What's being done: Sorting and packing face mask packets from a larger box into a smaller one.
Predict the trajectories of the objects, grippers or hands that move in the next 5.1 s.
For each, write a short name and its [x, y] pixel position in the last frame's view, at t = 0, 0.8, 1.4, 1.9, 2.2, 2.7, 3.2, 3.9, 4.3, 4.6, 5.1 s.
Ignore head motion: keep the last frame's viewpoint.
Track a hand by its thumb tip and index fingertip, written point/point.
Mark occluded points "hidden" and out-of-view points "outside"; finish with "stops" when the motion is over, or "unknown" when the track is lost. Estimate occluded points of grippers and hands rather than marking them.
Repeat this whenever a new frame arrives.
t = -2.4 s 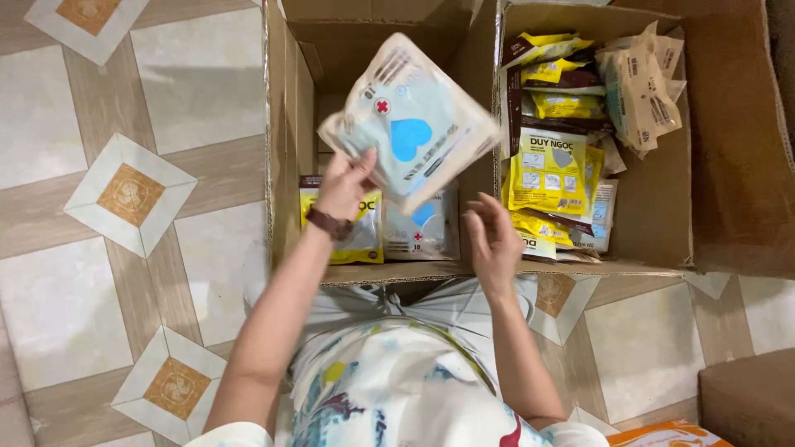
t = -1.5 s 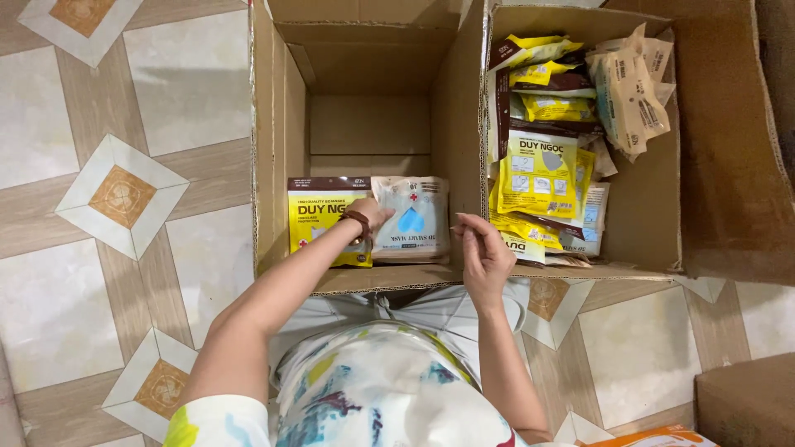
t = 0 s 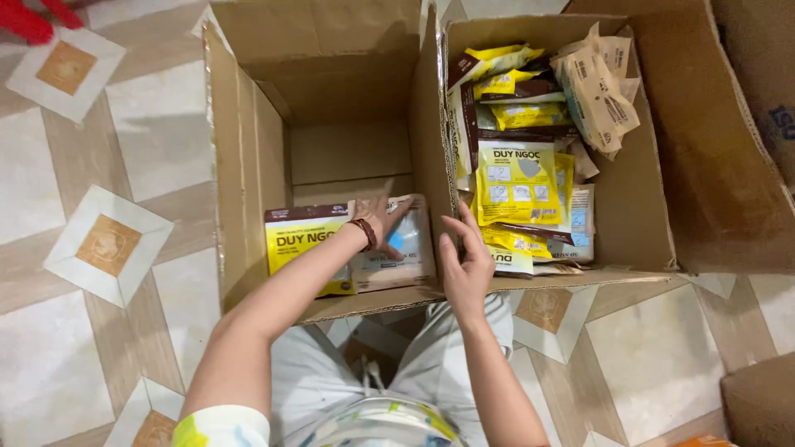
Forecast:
yellow Duy Ngoc mask packet: [518, 181] [518, 181] [518, 181] [518, 181] [531, 186] [540, 171] [573, 204] [473, 153] [425, 162] [352, 159] [388, 207]
left hand: [400, 265]/[410, 197] [393, 211]/[419, 180] [392, 211]/[410, 191] [376, 228]/[389, 200] [398, 213]/[408, 184] [400, 220]/[415, 195] [409, 209]/[423, 187] [414, 149]/[421, 137] [376, 160]/[383, 142] [345, 142]/[348, 125] [391, 270]/[408, 257]
right hand: [443, 238]/[445, 219] [458, 253]/[459, 230] [533, 220]/[532, 204] [550, 220]/[555, 196] [516, 230]/[508, 186] [555, 223]/[543, 185] [657, 198]/[654, 199] [559, 184]/[561, 168] [505, 204]/[512, 196] [477, 228]/[482, 204] [466, 228]/[463, 217]

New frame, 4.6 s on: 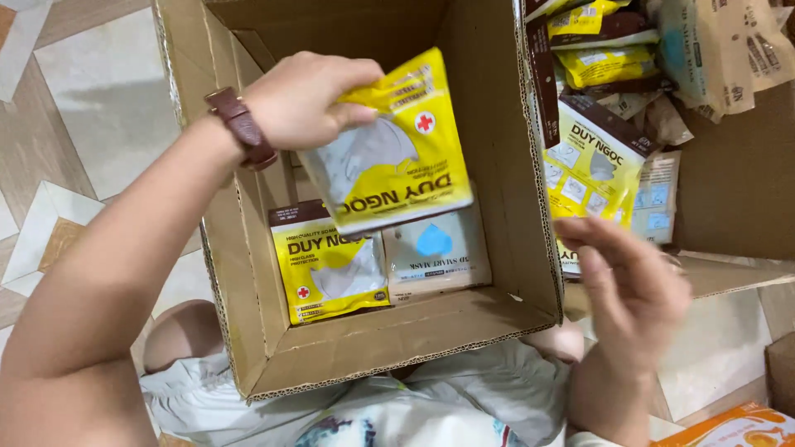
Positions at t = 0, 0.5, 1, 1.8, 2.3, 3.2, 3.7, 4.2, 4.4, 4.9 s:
yellow Duy Ngoc mask packet: [391, 149] [431, 202] [434, 238] [452, 249] stops
yellow Duy Ngoc mask packet: [594, 171] [594, 171] [594, 171] [594, 171] [594, 171] [586, 150] [752, 137] [620, 127] [601, 132] [613, 69]
left hand: [374, 120]/[377, 93] [433, 276]/[450, 257] [442, 289]/[451, 284] [462, 222]/[467, 153] [460, 205]/[468, 146] [462, 195]/[471, 144] [494, 188]/[503, 135] [489, 97]/[484, 99] [486, 88]/[469, 93] [454, 32]/outside
right hand: [585, 250]/[597, 216] [555, 240]/[552, 226] [545, 247]/[543, 229] outside/[718, 406] unknown

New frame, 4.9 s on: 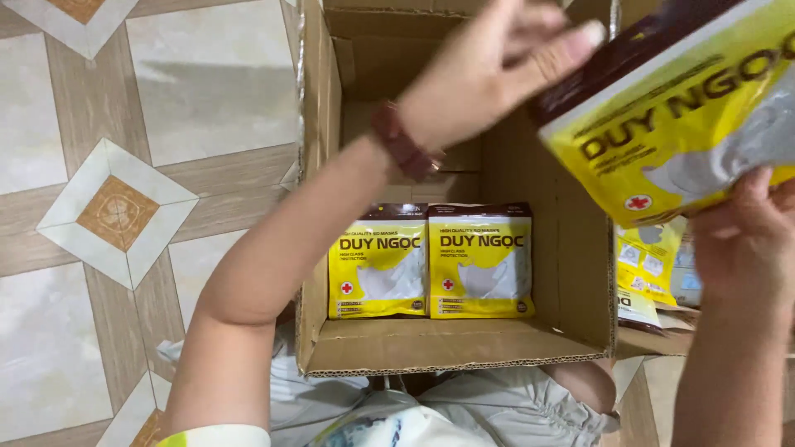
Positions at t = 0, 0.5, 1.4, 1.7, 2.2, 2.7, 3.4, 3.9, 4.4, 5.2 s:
yellow Duy Ngoc mask packet: [683, 112] [419, 249] [394, 268] [391, 264] [387, 254] stops
yellow Duy Ngoc mask packet: [646, 258] [646, 258] [646, 258] [646, 258] [646, 258] [646, 258] [679, 207] [667, 199] [777, 148] [484, 158]
left hand: [581, 44]/[584, 2] [451, 77]/[448, 25] [455, 102]/[466, 43] [470, 116]/[485, 59] [481, 164]/[501, 121] [484, 191]/[497, 158] [510, 215]/[524, 191] [521, 205]/[531, 185] [565, 160]/[574, 142] [492, 215]/[503, 217]
right hand: [746, 169]/[762, 125] [420, 216]/[405, 204] [380, 229]/[371, 219] [379, 227]/[372, 209] [581, 169]/[571, 143] [611, 253]/[631, 199] [605, 249]/[617, 193] [654, 231]/[658, 204] [758, 238]/[761, 199] [646, 233]/[709, 205]

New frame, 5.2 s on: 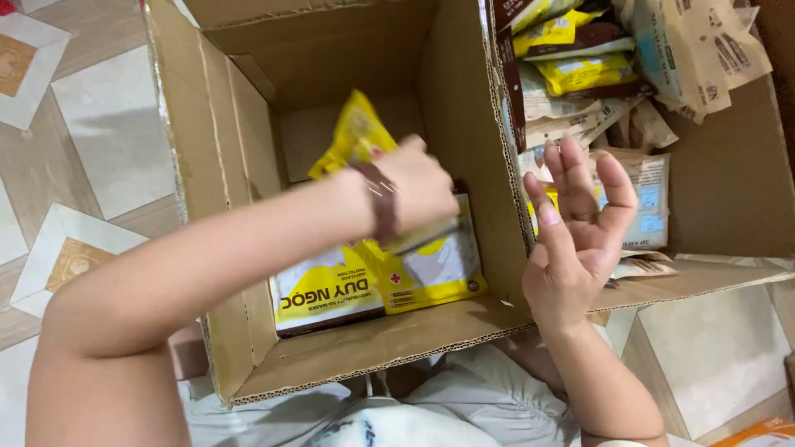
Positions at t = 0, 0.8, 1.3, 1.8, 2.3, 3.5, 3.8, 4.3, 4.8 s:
yellow Duy Ngoc mask packet: [379, 168] [411, 238] [412, 247] [425, 250] [425, 250] [427, 239] [419, 228] [350, 152] [340, 200]
left hand: [412, 219]/[426, 217] [448, 293]/[458, 284] [410, 278]/[449, 210] [412, 292]/[446, 212] [456, 281]/[454, 221] [429, 219]/[421, 186] [417, 201]/[415, 172] [346, 123]/[340, 104] [346, 177]/[349, 152]
right hand: [545, 211]/[598, 169] [521, 221]/[560, 179] [518, 221]/[557, 179] [653, 193]/[685, 156] [564, 256]/[560, 205] [559, 264]/[552, 228] [557, 263]/[550, 225] [559, 263]/[556, 227] [558, 263]/[558, 228]

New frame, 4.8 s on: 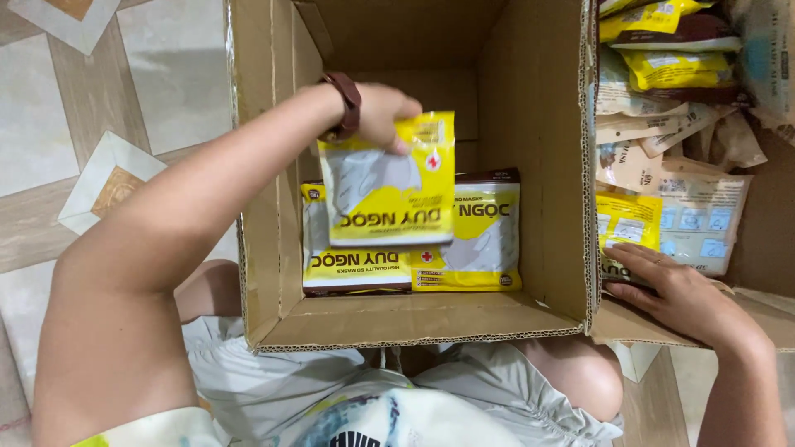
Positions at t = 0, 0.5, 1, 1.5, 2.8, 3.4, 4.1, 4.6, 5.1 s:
yellow Duy Ngoc mask packet: [472, 236] [472, 236] [472, 236] [472, 236] [472, 236] [472, 236] [463, 229] [465, 99] [369, 105]
yellow Duy Ngoc mask packet: [389, 180] [388, 188] [383, 137] [363, 109] [366, 224] [338, 225] stops
left hand: [402, 158]/[408, 131] [393, 153]/[398, 133] [394, 125]/[400, 87] [433, 192]/[430, 182] [310, 58]/[285, 15] [319, 82]/[299, 36] [313, 89]/[299, 43] [327, 104]/[318, 58] [372, 142]/[374, 117]
right hand: [607, 288]/[613, 251] [611, 291]/[613, 254] [621, 297]/[621, 261] [618, 297]/[620, 258] [418, 194]/[423, 169] [405, 207]/[426, 152] [490, 216]/[496, 191] [540, 137]/[576, 89] [462, 134]/[475, 79]

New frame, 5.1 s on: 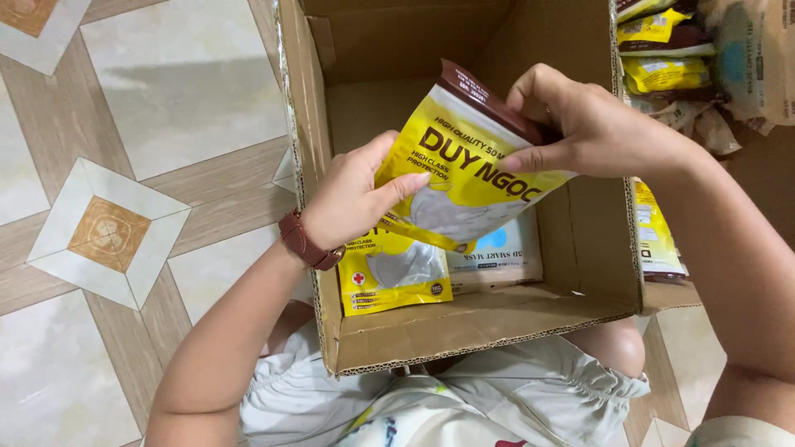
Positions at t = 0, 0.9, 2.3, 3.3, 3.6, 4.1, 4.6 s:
yellow Duy Ngoc mask packet: [472, 161] [436, 233] [386, 241] [361, 246] stops
beige mask packet with blue heart: [680, 207] [680, 207] [680, 207] [680, 207] [692, 198] [737, 192] hidden
left hand: [426, 180]/[418, 154] [443, 157]/[440, 105] [422, 255]/[448, 233] [490, 240]/[525, 211] [484, 234]/[514, 205] [497, 222]/[520, 195] [597, 159]/[612, 149]
right hand: [508, 167]/[513, 116] [471, 224]/[454, 204] [477, 263]/[498, 238] [640, 188]/[623, 145] [630, 193]/[638, 160] [703, 186]/[717, 172] unknown

